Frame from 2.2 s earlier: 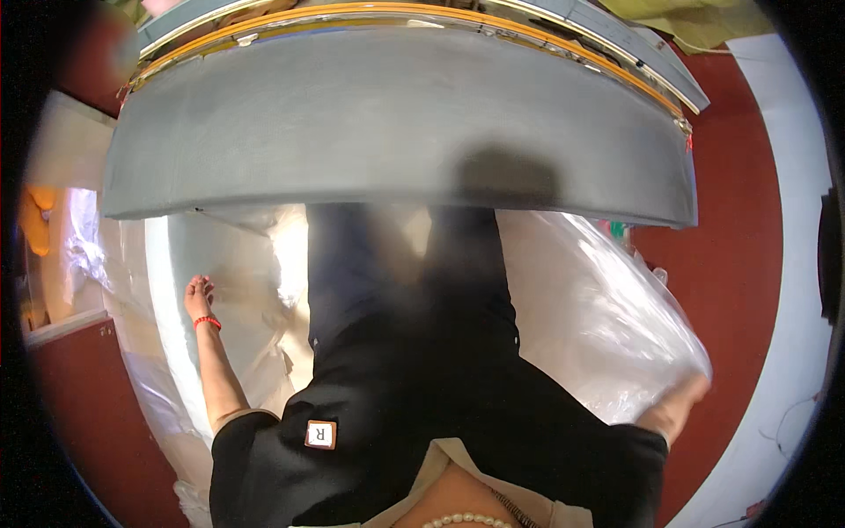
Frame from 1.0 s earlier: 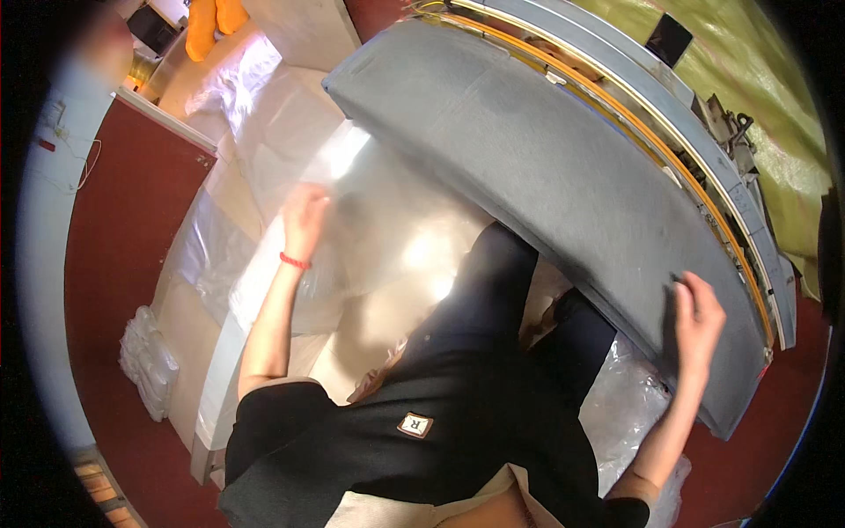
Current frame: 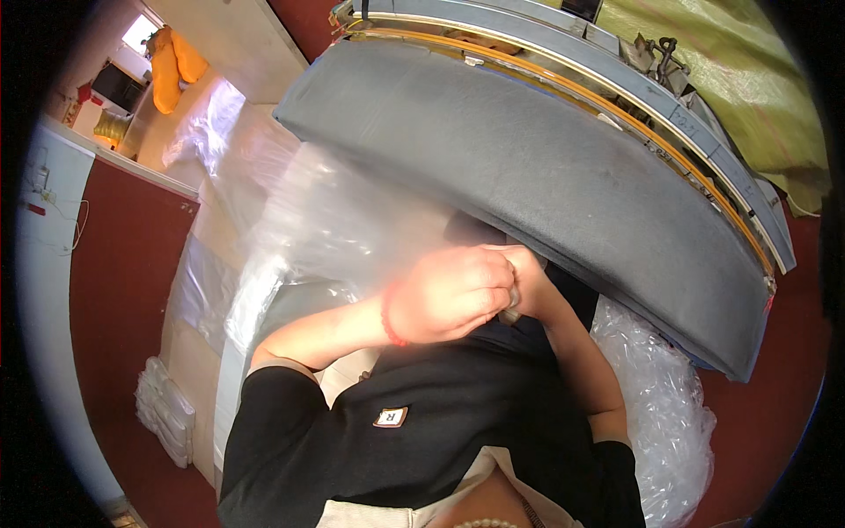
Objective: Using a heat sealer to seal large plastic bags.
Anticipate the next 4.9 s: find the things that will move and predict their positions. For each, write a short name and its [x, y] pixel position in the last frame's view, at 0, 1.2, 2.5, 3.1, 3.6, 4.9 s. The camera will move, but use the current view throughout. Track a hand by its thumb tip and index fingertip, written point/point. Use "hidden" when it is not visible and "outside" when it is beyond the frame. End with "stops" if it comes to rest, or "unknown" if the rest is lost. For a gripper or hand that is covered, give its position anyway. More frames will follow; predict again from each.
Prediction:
large clear plastic bag: [357, 238] [479, 209] [575, 257] [517, 231] [465, 219] [444, 228]
left hand: [506, 305]/[511, 296] [237, 28]/[241, 19] [341, 75]/[336, 59] [261, 99]/[262, 99] [236, 336]/[231, 335] [436, 9]/outside
right hand: [483, 291]/[473, 262] [755, 367]/[755, 362] [728, 311]/[745, 311] [726, 278]/[741, 277] [741, 221]/[753, 212] [549, 329]/[554, 316]

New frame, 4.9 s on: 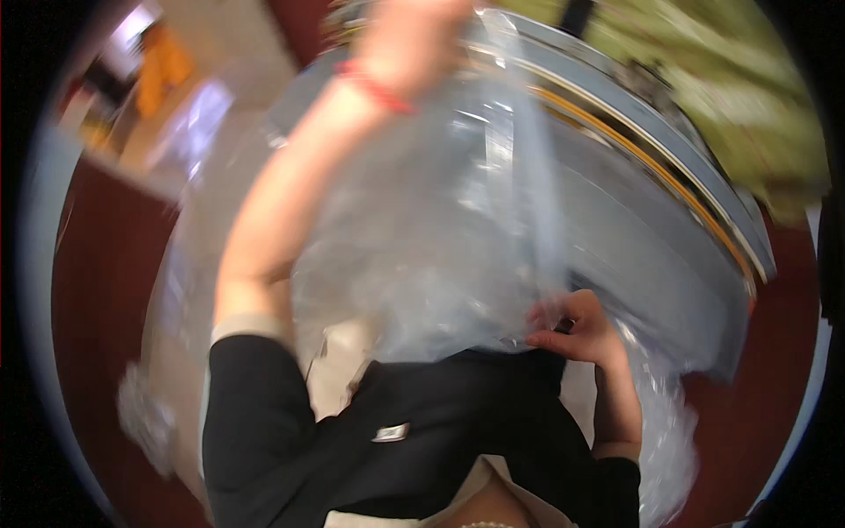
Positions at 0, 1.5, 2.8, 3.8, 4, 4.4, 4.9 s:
large clear plastic bag: [429, 238] [512, 265] [521, 267] [536, 276] [538, 269] [531, 265] [528, 263]
left hand: [442, 23]/[465, 8] [428, 97]/[418, 95] [431, 108]/[421, 109] [438, 112]/[429, 113] [433, 113]/[424, 116] [434, 113]/[424, 116] [444, 125]/[433, 126]
right hand: [538, 333]/[543, 321] [597, 386]/[624, 371] [649, 385]/[663, 385] [719, 323]/[713, 336] [723, 323]/[718, 330] [672, 334]/[683, 320] [712, 302]/[712, 310]

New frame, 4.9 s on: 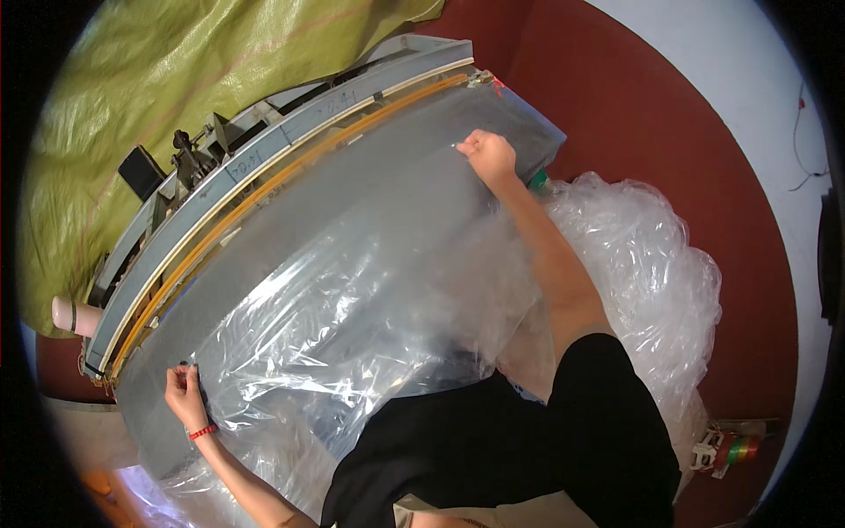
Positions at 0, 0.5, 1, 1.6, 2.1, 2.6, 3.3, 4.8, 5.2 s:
large clear plastic bag: [350, 317] [362, 315] [328, 363] [266, 426] [299, 395] [310, 384] [306, 295] [257, 399] [263, 434]
left hand: [189, 367]/[188, 375] [195, 369]/[192, 373] [218, 418]/[217, 411] [146, 476]/[147, 470] [158, 417]/[158, 418] [163, 402]/[159, 400] [118, 370]/[120, 371] [152, 413]/[157, 415] [175, 450]/[171, 448]
right hand: [462, 146]/[472, 148] [469, 147]/[484, 141] [477, 126]/[479, 125] [499, 107]/[508, 110] [537, 108]/[543, 110] [563, 109]/[567, 111] [465, 79]/[467, 82] [250, 222]/[234, 189] [223, 327]/[229, 323]

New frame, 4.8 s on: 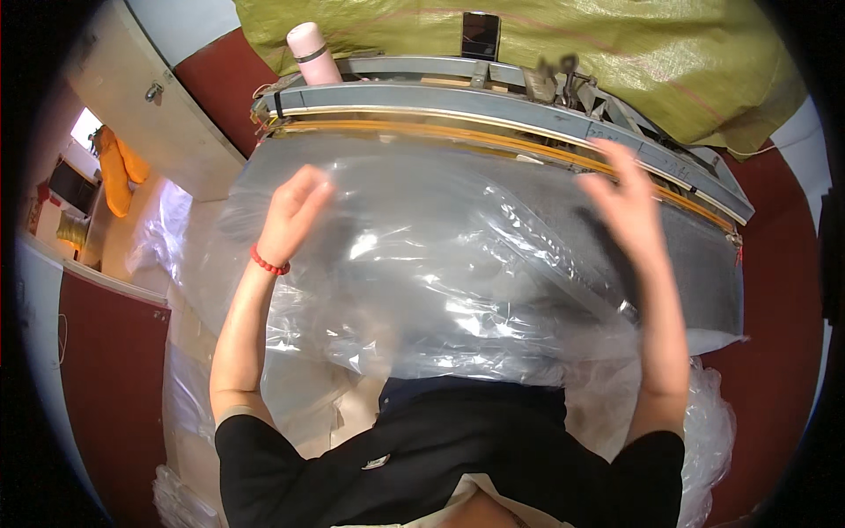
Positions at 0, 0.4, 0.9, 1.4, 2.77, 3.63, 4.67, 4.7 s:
large clear plastic bag: [449, 284] [405, 306] [481, 324] [545, 301] [513, 321] [459, 303] [531, 258] [533, 256]
left hand: [331, 186]/[331, 192] [289, 227]/[286, 221] [242, 230]/[241, 231] [262, 140]/[243, 122] [340, 321]/[353, 311] [333, 206]/[331, 182] [307, 124]/[308, 129] [308, 123]/[308, 129]
right hand: [600, 181]/[609, 148] [495, 212]/[499, 215] [751, 293]/[750, 292] [738, 286]/[738, 291] [741, 281]/[742, 281] [740, 284]/[741, 285] [730, 232]/[728, 236] [728, 230]/[727, 234]

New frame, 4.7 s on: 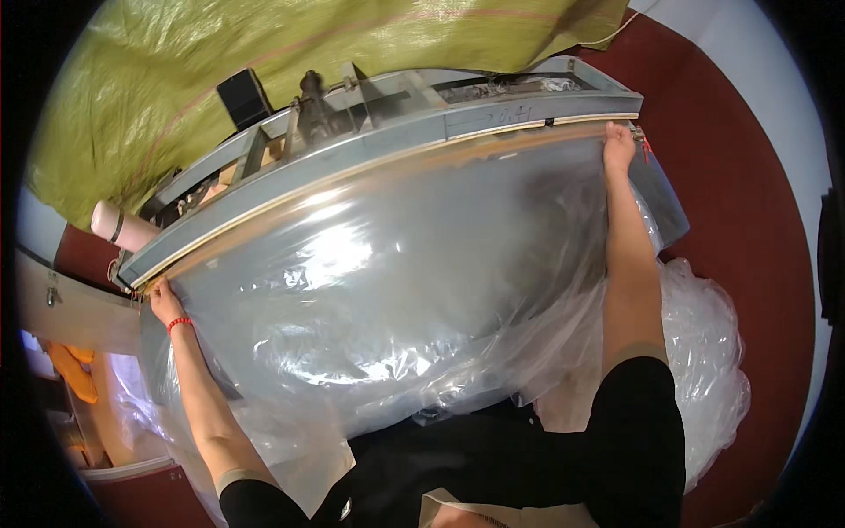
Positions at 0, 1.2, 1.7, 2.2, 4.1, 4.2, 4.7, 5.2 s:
large clear plastic bag: [396, 297] [328, 363] [329, 409] [372, 426] [516, 320] [458, 337] [396, 367] [400, 347]
left hand: [161, 278]/[165, 283] [176, 358]/[173, 356] [214, 428]/[212, 427] [148, 409]/[149, 404] [395, 378]/[415, 357] [218, 444]/[218, 404] [237, 416]/[252, 403] [231, 348]/[229, 338]
right hand: [612, 126]/[613, 130] [562, 142]/[568, 117] [293, 299]/[301, 293] [703, 202]/[701, 203] [659, 187]/[666, 193] [656, 181]/[663, 185] [657, 179]/[665, 183] [662, 178]/[668, 185]

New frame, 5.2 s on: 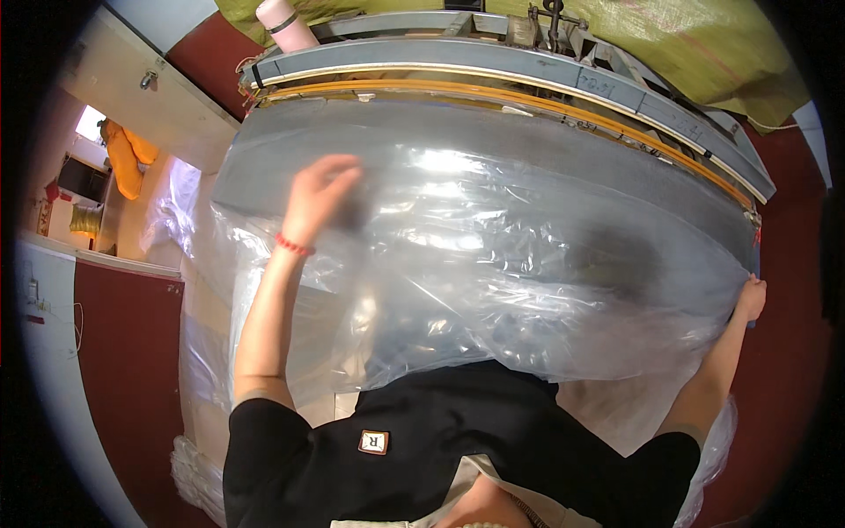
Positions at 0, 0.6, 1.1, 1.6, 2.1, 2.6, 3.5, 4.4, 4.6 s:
large clear plastic bag: [469, 277] [487, 265] [506, 267] [514, 222] [519, 221] [531, 239] [438, 280] [442, 235] [446, 238]
left hand: [352, 170]/[351, 162] [417, 152]/[413, 142] [400, 131]/[396, 130] [318, 88]/[318, 97] [306, 89]/[309, 92] [353, 108]/[353, 122] [393, 158]/[381, 148] [280, 159]/[255, 131] [263, 172]/[239, 149]
right hand: [756, 273]/[756, 283] [764, 285]/[762, 290] [781, 301]/[776, 301] [726, 186]/[723, 192] [736, 191]/[735, 193] [767, 264]/[768, 265] [408, 158]/[395, 148] [755, 274]/[755, 284] [758, 280]/[758, 291]

